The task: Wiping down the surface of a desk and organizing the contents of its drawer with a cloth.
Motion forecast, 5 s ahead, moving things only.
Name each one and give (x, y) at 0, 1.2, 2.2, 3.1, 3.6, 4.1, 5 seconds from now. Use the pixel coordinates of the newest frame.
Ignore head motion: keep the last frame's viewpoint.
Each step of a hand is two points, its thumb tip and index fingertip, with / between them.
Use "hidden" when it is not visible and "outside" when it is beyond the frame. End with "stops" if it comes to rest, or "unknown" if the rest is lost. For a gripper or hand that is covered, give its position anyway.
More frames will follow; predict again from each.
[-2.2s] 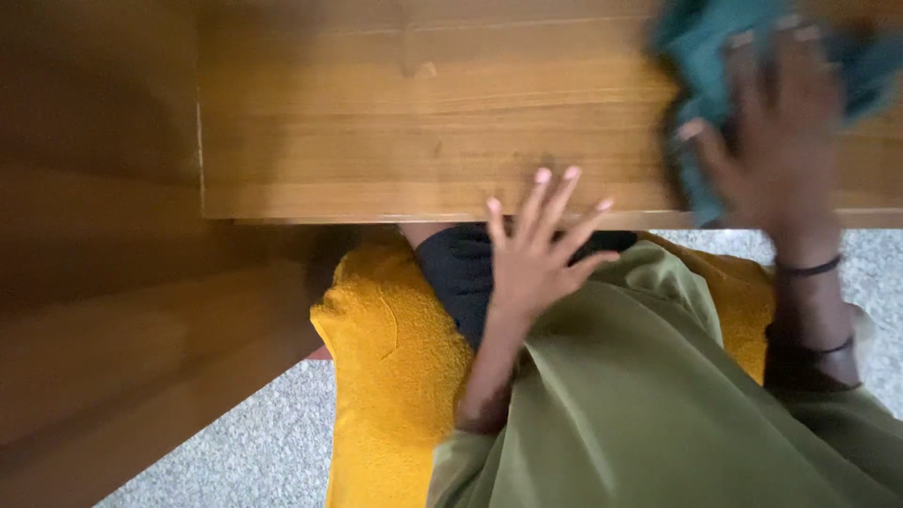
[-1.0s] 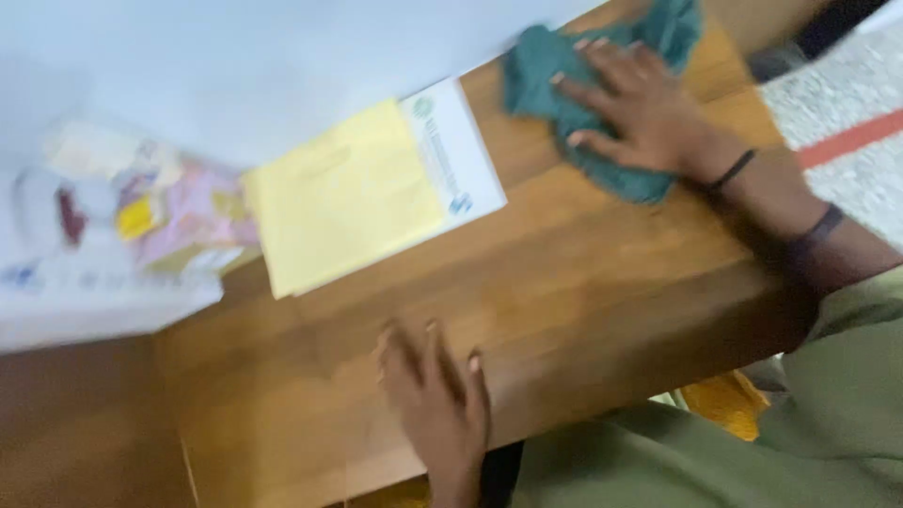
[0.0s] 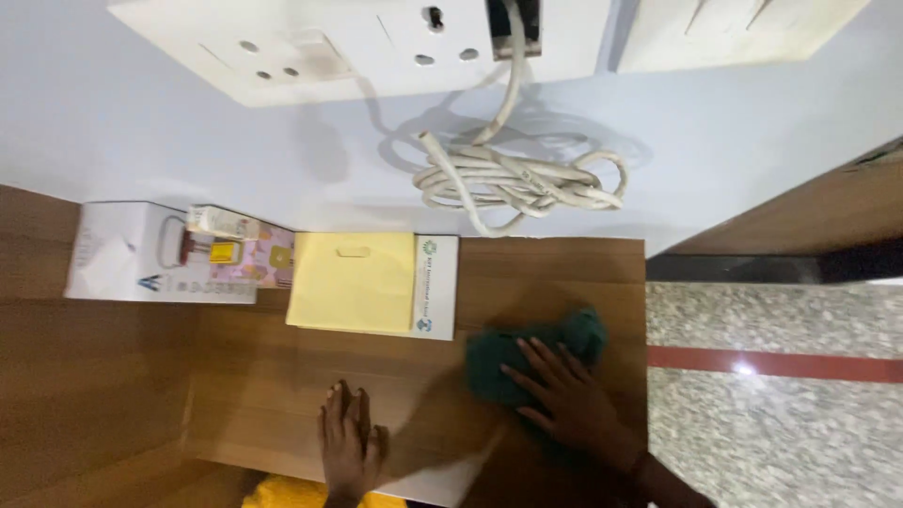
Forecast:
teal cleaning cloth: (533, 364) (536, 317) (527, 470) outside outside outside outside
chair with yellow cover: (296, 495) (296, 495) (296, 495) (296, 495) (296, 495) outside outside
left hand: (376, 428)/(354, 391) (578, 456)/(522, 431) outside outside outside outside outside
right hand: (523, 410)/(511, 363) (520, 352)/(510, 306) (544, 494)/(511, 487) outside outside outside outside

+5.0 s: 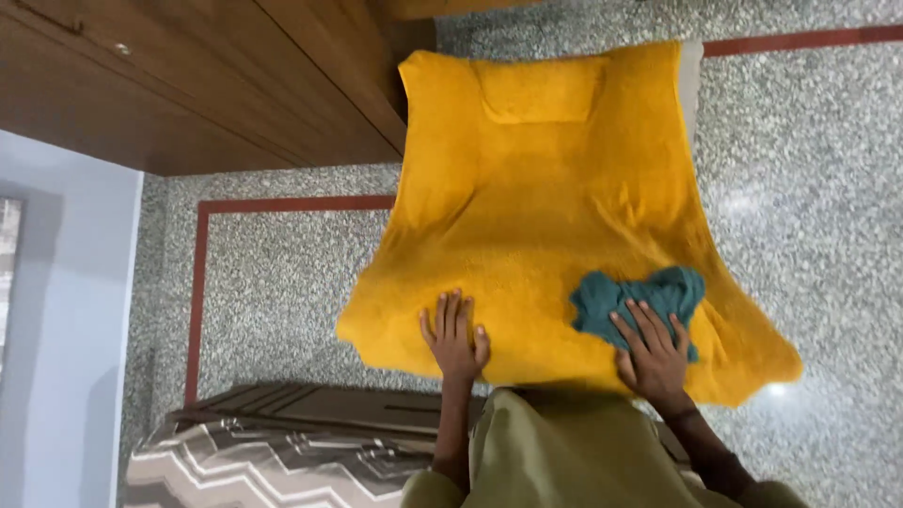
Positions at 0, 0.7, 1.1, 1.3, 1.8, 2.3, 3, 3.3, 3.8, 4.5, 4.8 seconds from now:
teal cleaning cloth: (638, 303) (620, 175) (617, 138) (606, 108) (599, 186) (639, 232) (840, 331) (899, 318) outside outside outside
chair with yellow cover: (550, 233) (548, 173) (546, 156) (542, 141) (520, 161) (501, 159) (459, 110) (459, 110) (459, 110) hidden hidden
left hand: (477, 321)/(467, 295) (468, 199)/(460, 172) (468, 157)/(462, 132) (463, 131)/(456, 107) (467, 193)/(463, 170) (484, 197)/(477, 179) (820, 143)/(857, 91) (801, 113)/(816, 61) outside outside outside
right hand: (620, 345)/(613, 312) (604, 214)/(597, 182) (603, 172)/(598, 140) (593, 144)/(586, 112) (587, 217)/(588, 191) (671, 258)/(658, 248) (816, 343)/(810, 324) (883, 335)/(876, 312) outside outside outside

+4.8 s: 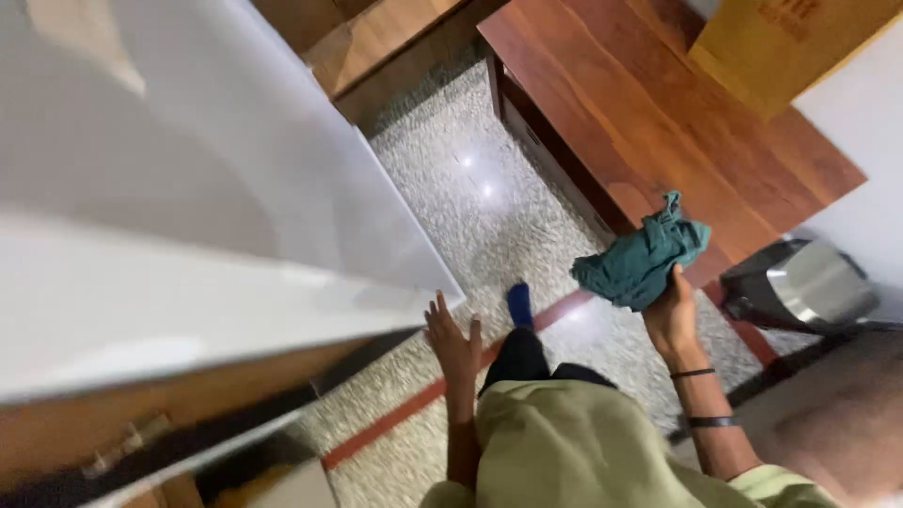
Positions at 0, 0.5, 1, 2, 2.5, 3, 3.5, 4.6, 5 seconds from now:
teal cleaning cloth: (642, 258) (627, 159) (674, 93) (610, 171) (610, 186) (612, 177) (646, 136) (626, 50) (614, 108)
left hand: (478, 316)/(440, 294) (472, 173)/(436, 152) (493, 113)/(465, 85) (529, 82)/(524, 58) (522, 83)/(514, 58) (523, 77)/(512, 50) (573, 73)/(587, 52) (593, 54)/(599, 26) (554, 33)/(557, 8)
right hand: (679, 264)/(654, 246) (660, 155)/(637, 143) (686, 100)/(675, 98) (595, 169)/(620, 166) (592, 184)/(616, 186) (597, 176)/(623, 176) (627, 135)/(657, 130) (610, 48)/(634, 32) (595, 110)/(617, 95)

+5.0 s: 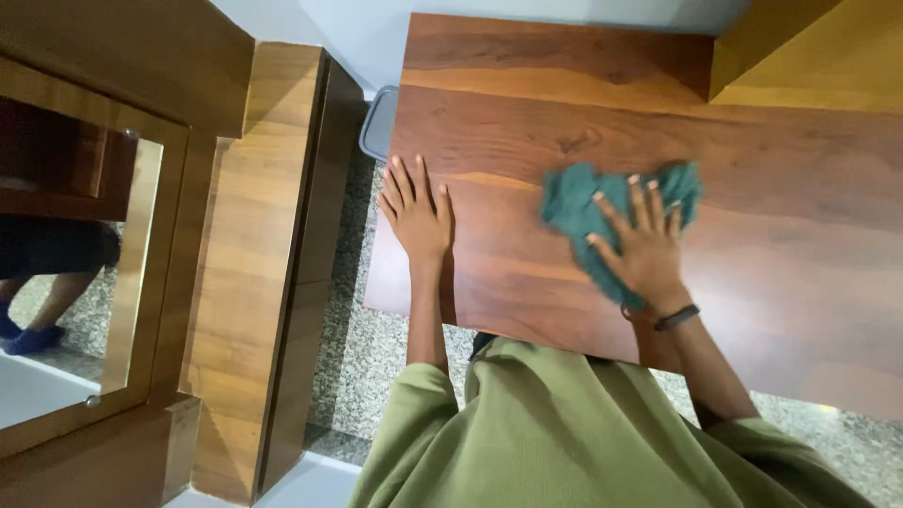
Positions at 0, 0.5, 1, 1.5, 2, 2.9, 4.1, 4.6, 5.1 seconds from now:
teal cleaning cloth: (615, 219) (495, 150) (660, 134) (534, 202) (545, 138) (595, 89) (634, 65) (507, 147) (488, 154)
left hand: (442, 187)/(417, 157) (460, 227)/(429, 200) (468, 222)/(432, 191) (488, 207)/(442, 184) (511, 222)/(473, 172) (460, 210)/(426, 182) (458, 180)/(418, 154) (445, 180)/(410, 152) (434, 179)/(385, 155)
right hand: (591, 239)/(600, 196) (470, 190)/(476, 134) (604, 166)/(639, 109) (511, 234)/(512, 182) (506, 180)/(510, 123) (540, 117)/(570, 60) (575, 61)/(627, 23) (470, 181)/(473, 133) (449, 180)/(439, 134)

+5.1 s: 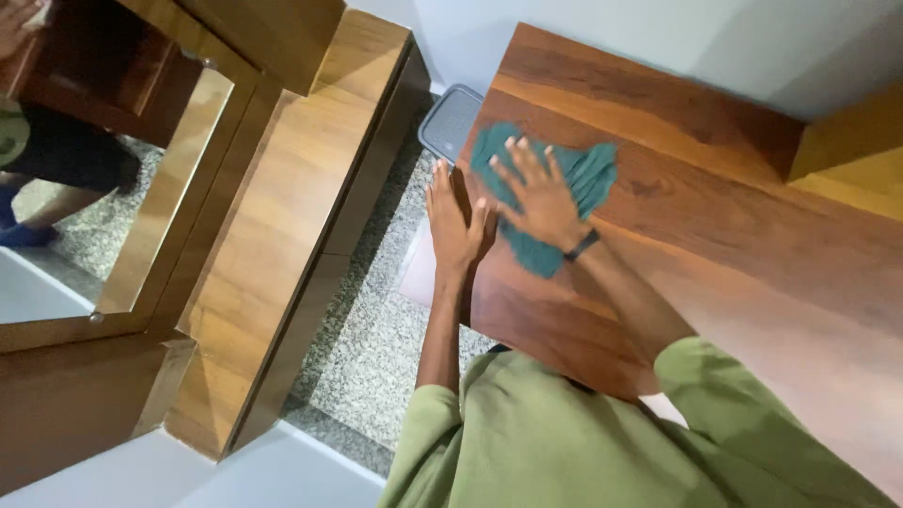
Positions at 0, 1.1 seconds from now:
teal cleaning cloth: (540, 186) (488, 215)
left hand: (483, 198)/(441, 162) (429, 268)/(403, 246)
right hand: (495, 202)/(497, 155) (446, 240)/(431, 200)

